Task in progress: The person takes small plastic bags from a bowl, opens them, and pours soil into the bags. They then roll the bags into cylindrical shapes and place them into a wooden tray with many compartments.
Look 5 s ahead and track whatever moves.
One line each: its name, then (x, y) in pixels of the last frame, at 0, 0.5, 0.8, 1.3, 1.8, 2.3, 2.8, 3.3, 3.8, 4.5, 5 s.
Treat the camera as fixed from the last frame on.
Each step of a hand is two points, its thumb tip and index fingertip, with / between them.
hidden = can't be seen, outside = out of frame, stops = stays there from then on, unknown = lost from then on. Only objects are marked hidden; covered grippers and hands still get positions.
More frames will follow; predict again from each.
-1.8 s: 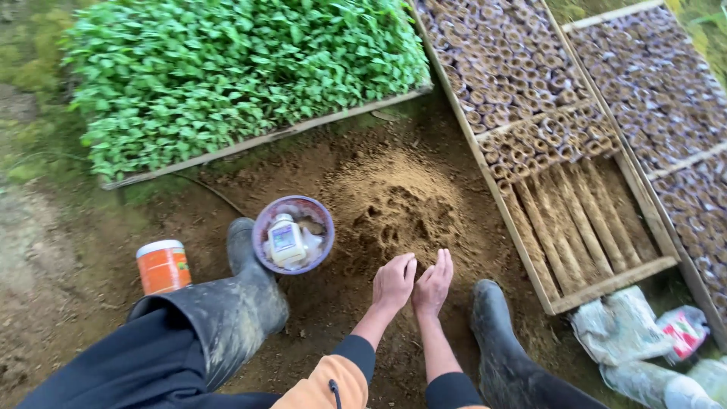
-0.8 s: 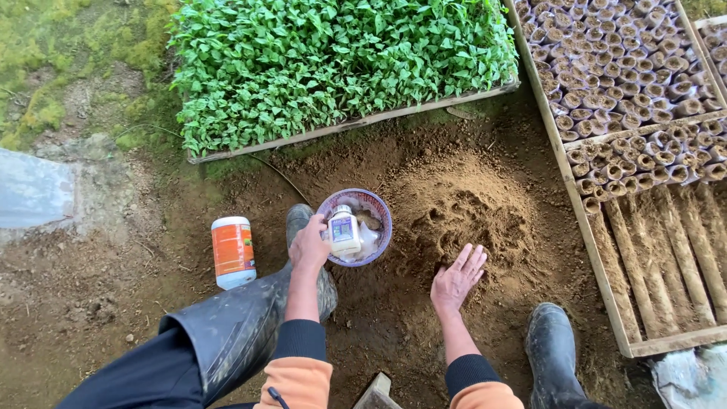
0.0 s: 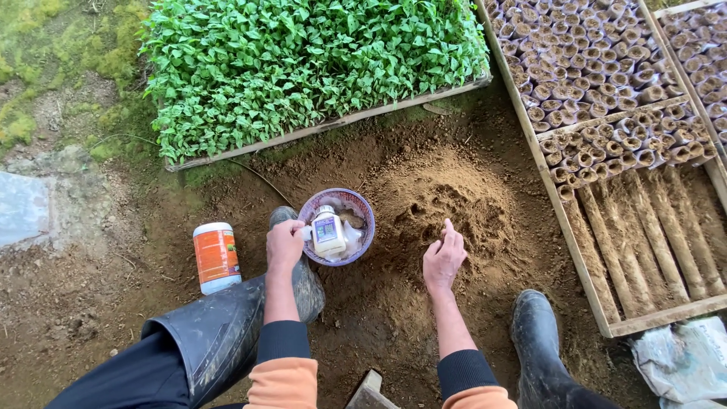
small clear plastic bag: (304, 233) (388, 219) (393, 219) (367, 237) (379, 234) (413, 222) (435, 216) (464, 211) (461, 197) (465, 203) (469, 206)
left hand: (299, 232)/(304, 226) (383, 220)/(385, 196) (390, 222)/(391, 204) (365, 237)/(364, 231) (344, 230)/(347, 231) (344, 239)/(341, 240) (415, 215)/(407, 203) (458, 205)/(457, 205) (457, 197)/(460, 202) (462, 204)/(486, 191) (465, 209)/(472, 192)
right hand: (437, 241)/(445, 221) (387, 226)/(389, 213) (402, 223)/(404, 216) (376, 238)/(374, 234) (390, 236)/(388, 233) (420, 230)/(422, 228) (440, 226)/(450, 215) (474, 213)/(473, 207) (462, 205)/(462, 204) (467, 213)/(467, 214) (478, 209)/(475, 210)

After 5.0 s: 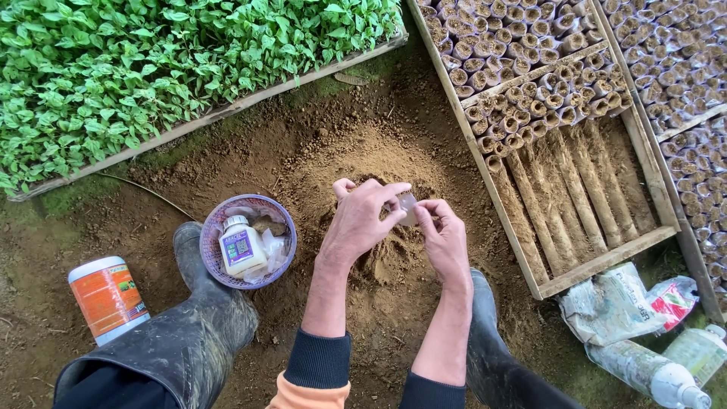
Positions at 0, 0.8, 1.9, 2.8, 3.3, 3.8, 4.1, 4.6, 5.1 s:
small clear plastic bag: (407, 207) (395, 203) (395, 203) (355, 241) (367, 241) (366, 238) (362, 239) stops
left hand: (402, 212)/(409, 191) (381, 187)/(382, 169) (380, 193)/(390, 178) (386, 264)/(384, 253) (380, 279)/(373, 267) (375, 277)/(372, 264) stops
right hand: (418, 209)/(414, 208) (406, 204)/(403, 208) (389, 210)/(391, 205) (372, 232)/(385, 222) (394, 231)/(389, 219) (374, 268)/(388, 211) (369, 247)/(380, 210) (371, 243)/(366, 221) (384, 245)/(360, 215)

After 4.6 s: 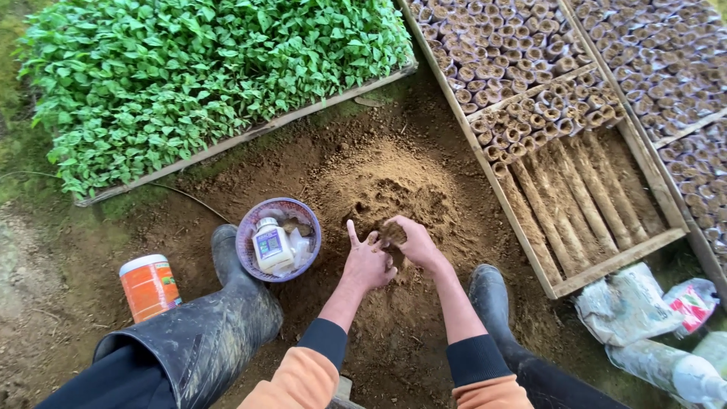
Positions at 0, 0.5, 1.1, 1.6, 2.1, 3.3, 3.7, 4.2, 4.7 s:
left hand: (390, 271)/(387, 264) (388, 274)/(384, 266) (385, 271)/(383, 263) (390, 269)/(387, 261) (389, 266)/(390, 250) (382, 262)/(388, 243) (385, 262)/(392, 241) (387, 262)/(386, 254) (388, 264)/(386, 257)
right hand: (387, 244)/(383, 225) (399, 246)/(377, 219) (390, 245)/(391, 228) (390, 245)/(386, 223) (392, 257)/(372, 228) (386, 251)/(380, 224) (400, 258)/(374, 225) (388, 265)/(396, 220) (391, 232)/(399, 218)

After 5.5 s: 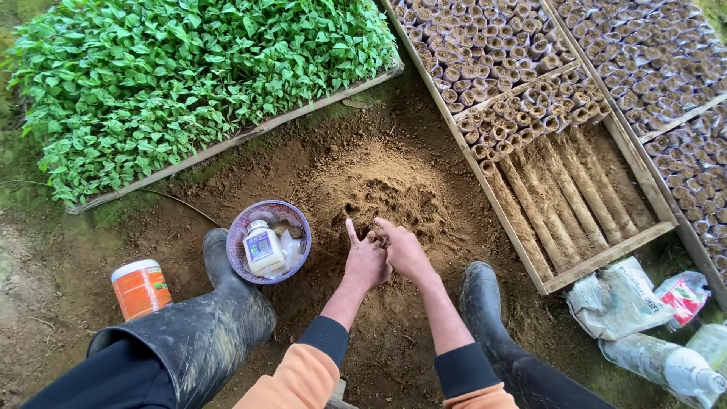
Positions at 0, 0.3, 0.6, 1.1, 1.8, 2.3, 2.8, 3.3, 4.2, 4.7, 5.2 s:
left hand: (381, 261)/(385, 247) (382, 262)/(378, 253) (382, 263)/(380, 252) (375, 260)/(383, 239) (378, 261)/(377, 252) (380, 261)/(379, 247) (384, 258)/(384, 248) (375, 256)/(382, 257) (368, 221)/(382, 236) (384, 226)/(388, 237) (373, 221)/(380, 229)
right hand: (395, 248)/(372, 220) (386, 255)/(379, 217) (382, 244)/(382, 231) (378, 248)/(371, 217) (387, 250)/(378, 220) (387, 245)/(380, 224) (391, 240)/(367, 219) (386, 245)/(380, 232) (386, 236)/(381, 221) (390, 229)/(386, 227) (386, 235)/(389, 237)

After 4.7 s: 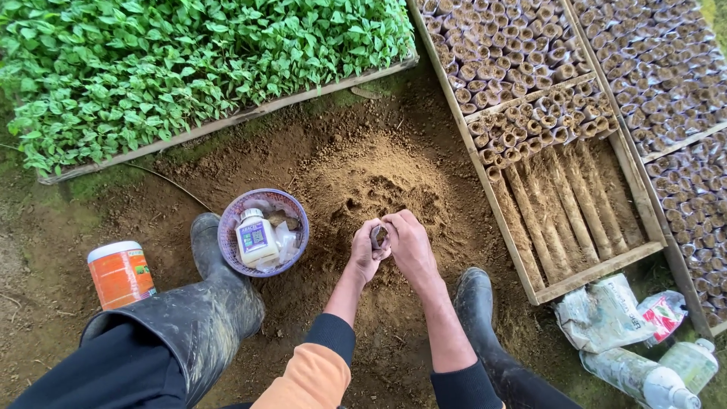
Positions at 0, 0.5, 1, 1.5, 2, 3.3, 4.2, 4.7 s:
small clear plastic bag: (378, 236) (371, 232) (366, 232) (350, 226) (368, 230) (375, 229) (389, 225) (382, 228)
left hand: (380, 219)/(384, 231) (369, 213)/(376, 222) (364, 210)/(374, 223) (343, 207)/(354, 221) (361, 214)/(374, 225) (372, 211)/(382, 221) (388, 208)/(397, 216) (381, 209)/(388, 222)
right hand: (388, 224)/(384, 222) (382, 230)/(385, 231) (395, 215)/(399, 208) (381, 259)/(384, 235) (392, 224)/(392, 224) (403, 235)/(375, 213) (383, 234)/(390, 227) (380, 237)/(389, 225)

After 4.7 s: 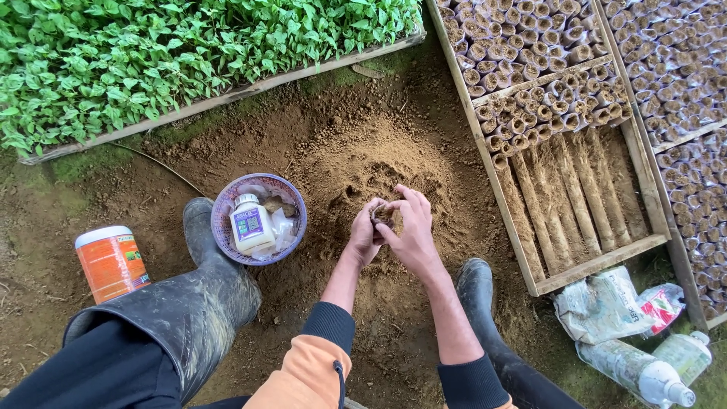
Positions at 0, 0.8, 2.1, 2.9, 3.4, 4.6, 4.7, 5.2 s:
left hand: (380, 196)/(387, 210) (374, 195)/(385, 209) (369, 194)/(376, 207) (374, 194)/(379, 211) (372, 193)/(380, 206) (382, 197)/(377, 221) (382, 203)/(382, 221) (384, 197)/(383, 214)
right hand: (378, 225)/(388, 213) (401, 211)/(391, 205) (406, 210)/(400, 191) (384, 208)/(382, 202) (390, 243)/(397, 215) (394, 225)/(386, 216) (392, 227)/(387, 223) (384, 230)/(385, 224)

